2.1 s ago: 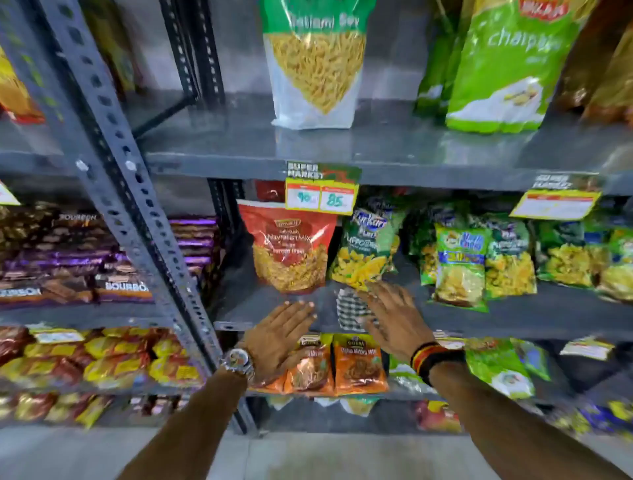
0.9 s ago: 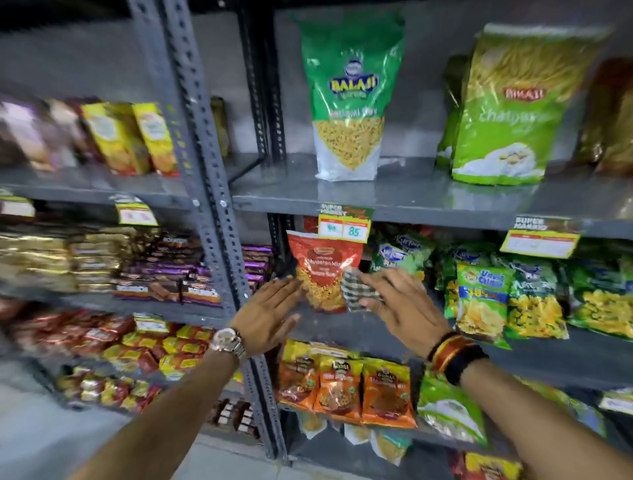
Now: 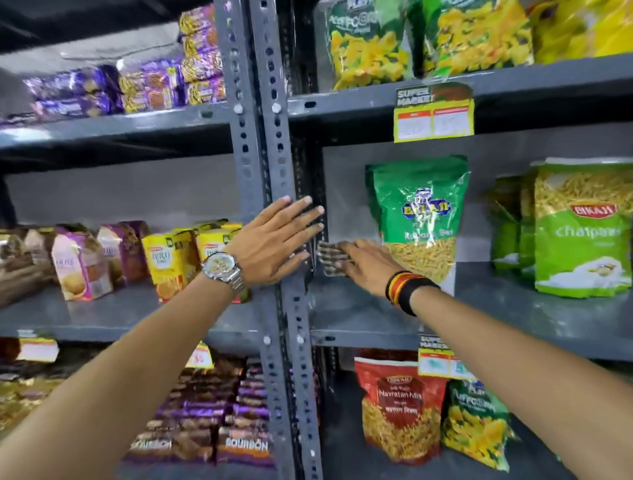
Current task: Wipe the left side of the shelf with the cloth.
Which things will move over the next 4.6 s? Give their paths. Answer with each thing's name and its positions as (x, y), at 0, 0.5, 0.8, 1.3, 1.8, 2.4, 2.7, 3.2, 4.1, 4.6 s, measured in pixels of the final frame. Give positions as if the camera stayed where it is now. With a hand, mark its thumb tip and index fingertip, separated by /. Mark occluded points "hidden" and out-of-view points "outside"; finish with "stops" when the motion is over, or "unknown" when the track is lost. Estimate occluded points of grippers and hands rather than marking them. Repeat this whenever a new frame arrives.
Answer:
checkered cloth: (332, 257) (334, 256) (335, 262) (325, 273) (324, 295) (322, 288) (328, 320) (350, 326) (395, 316) (329, 283)
right hand: (341, 262)/(339, 246) (335, 255)/(337, 245) (328, 261)/(335, 256) (326, 276)/(325, 273) (321, 294)/(313, 286) (323, 288)/(317, 280) (333, 321)/(323, 317) (361, 325)/(350, 321) (401, 319)/(389, 311) (337, 283)/(328, 271)

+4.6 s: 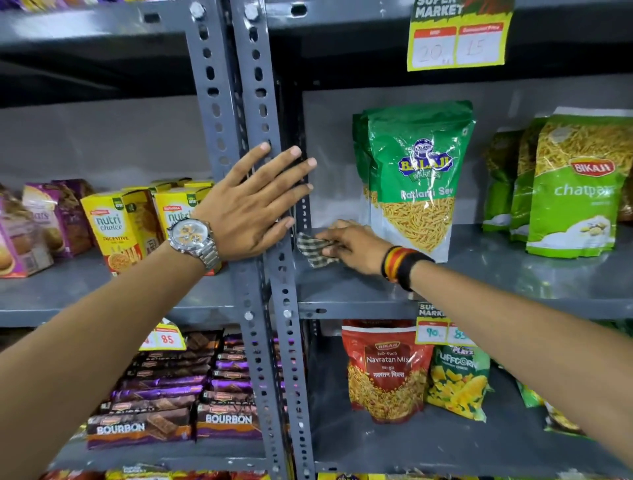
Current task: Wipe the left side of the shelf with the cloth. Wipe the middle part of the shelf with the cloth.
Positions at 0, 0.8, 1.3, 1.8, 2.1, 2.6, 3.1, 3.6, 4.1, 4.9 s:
checkered cloth: (316, 249) (304, 250) (311, 274) (336, 295) (315, 300) (390, 267) (453, 302) (473, 295) (420, 269) (489, 275)
left hand: (292, 212)/(305, 172) (291, 211)/(305, 171) (293, 210)/(307, 171) (292, 210)/(305, 171) (292, 210)/(305, 171) (293, 210)/(306, 171) (340, 265)/(344, 223) (426, 305)/(405, 277) (429, 306)/(404, 274) (424, 306)/(403, 279)
right hand: (326, 248)/(314, 236) (308, 246)/(289, 243) (319, 271)/(299, 269) (343, 288)/(321, 279) (322, 292)/(302, 284) (398, 262)/(380, 255) (467, 296)/(442, 292) (486, 288)/(460, 281) (433, 263)/(415, 257) (497, 270)/(475, 264)

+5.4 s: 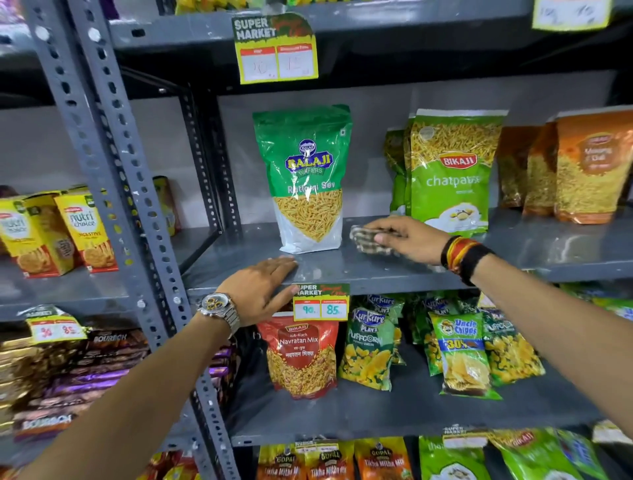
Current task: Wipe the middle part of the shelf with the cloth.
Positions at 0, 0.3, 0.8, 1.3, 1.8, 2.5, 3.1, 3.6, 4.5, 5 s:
checkered cloth: (370, 241) (372, 279) (366, 221) (351, 215) (357, 233) (409, 263) (445, 226) (450, 241) (519, 226) (499, 232)
left hand: (298, 286)/(294, 263) (327, 278)/(324, 252) (344, 283)/(344, 255) (345, 284)/(345, 255) (345, 283)/(345, 256) (348, 284)/(341, 255) (400, 274)/(383, 249) (416, 277)/(404, 251) (420, 277)/(406, 250) (493, 273)/(474, 246)
right hand: (376, 238)/(363, 231) (382, 273)/(363, 269) (373, 216)/(361, 213) (357, 213)/(348, 215) (361, 232)/(354, 229) (410, 259)/(393, 253) (449, 223)/(437, 217) (457, 236)/(444, 233) (522, 225)/(505, 216) (506, 228)/(490, 224)

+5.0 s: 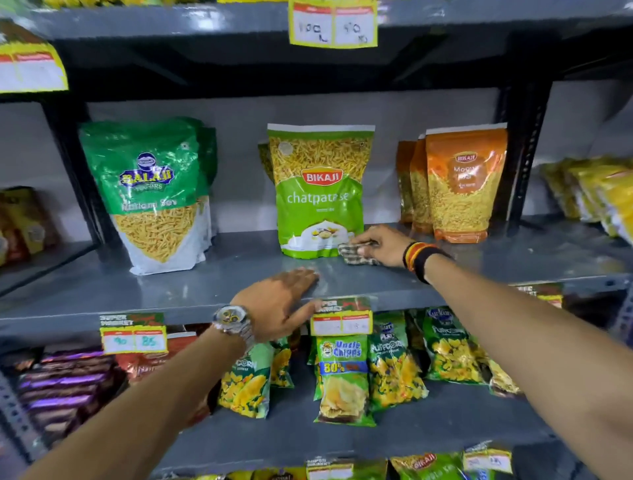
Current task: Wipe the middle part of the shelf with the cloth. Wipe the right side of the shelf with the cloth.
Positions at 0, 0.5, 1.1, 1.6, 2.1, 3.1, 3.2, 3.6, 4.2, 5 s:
checkered cloth: (356, 253) (381, 286) (413, 259) (377, 220) (357, 222) (407, 261) (413, 281) (430, 289) (452, 235) (534, 245)
left hand: (318, 301)/(317, 270) (320, 300)/(318, 270) (328, 299)/(320, 273) (369, 296)/(367, 267) (367, 297)/(368, 266) (368, 300)/(370, 270) (369, 300)/(369, 271) (373, 301)/(369, 272) (463, 287)/(440, 260) (460, 288)/(443, 261)
right hand: (361, 249)/(351, 244) (386, 280)/(370, 276) (423, 256)/(407, 247) (384, 219)/(376, 217) (361, 225)/(353, 223) (414, 261)/(402, 254) (424, 277)/(410, 271) (436, 285)/(421, 278) (457, 231)/(446, 226) (531, 244)/(515, 235)

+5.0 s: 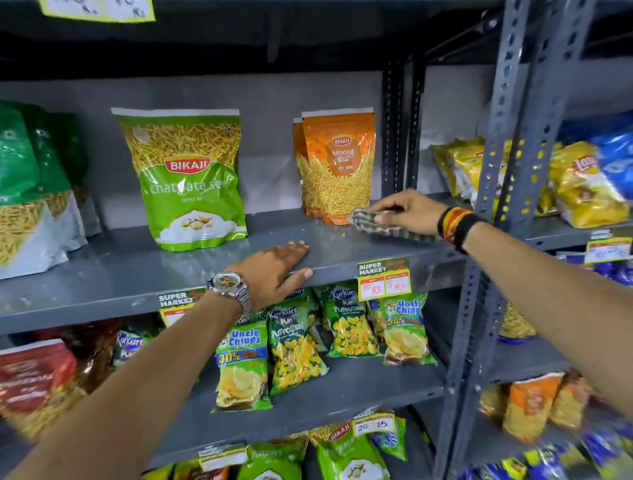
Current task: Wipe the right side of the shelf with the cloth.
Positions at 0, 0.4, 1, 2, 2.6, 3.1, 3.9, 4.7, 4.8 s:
checkered cloth: (381, 224) (382, 247) (388, 193) (393, 225) (394, 220) (387, 208) (351, 240) (294, 302) (326, 320)
left hand: (308, 270)/(305, 244) (312, 266)/(308, 243) (377, 260)/(373, 232) (369, 264)/(363, 233) (347, 265)/(335, 238) (346, 263)/(337, 234) (278, 274)/(279, 241) (240, 300)/(249, 268) (245, 334)/(256, 298)
right hand: (377, 223)/(367, 215) (388, 243)/(375, 239) (392, 191)/(388, 188) (396, 219)/(389, 218) (397, 215)/(392, 216) (389, 206)/(387, 206) (347, 241)/(346, 235) (294, 302)/(296, 294) (325, 320)/(326, 313)

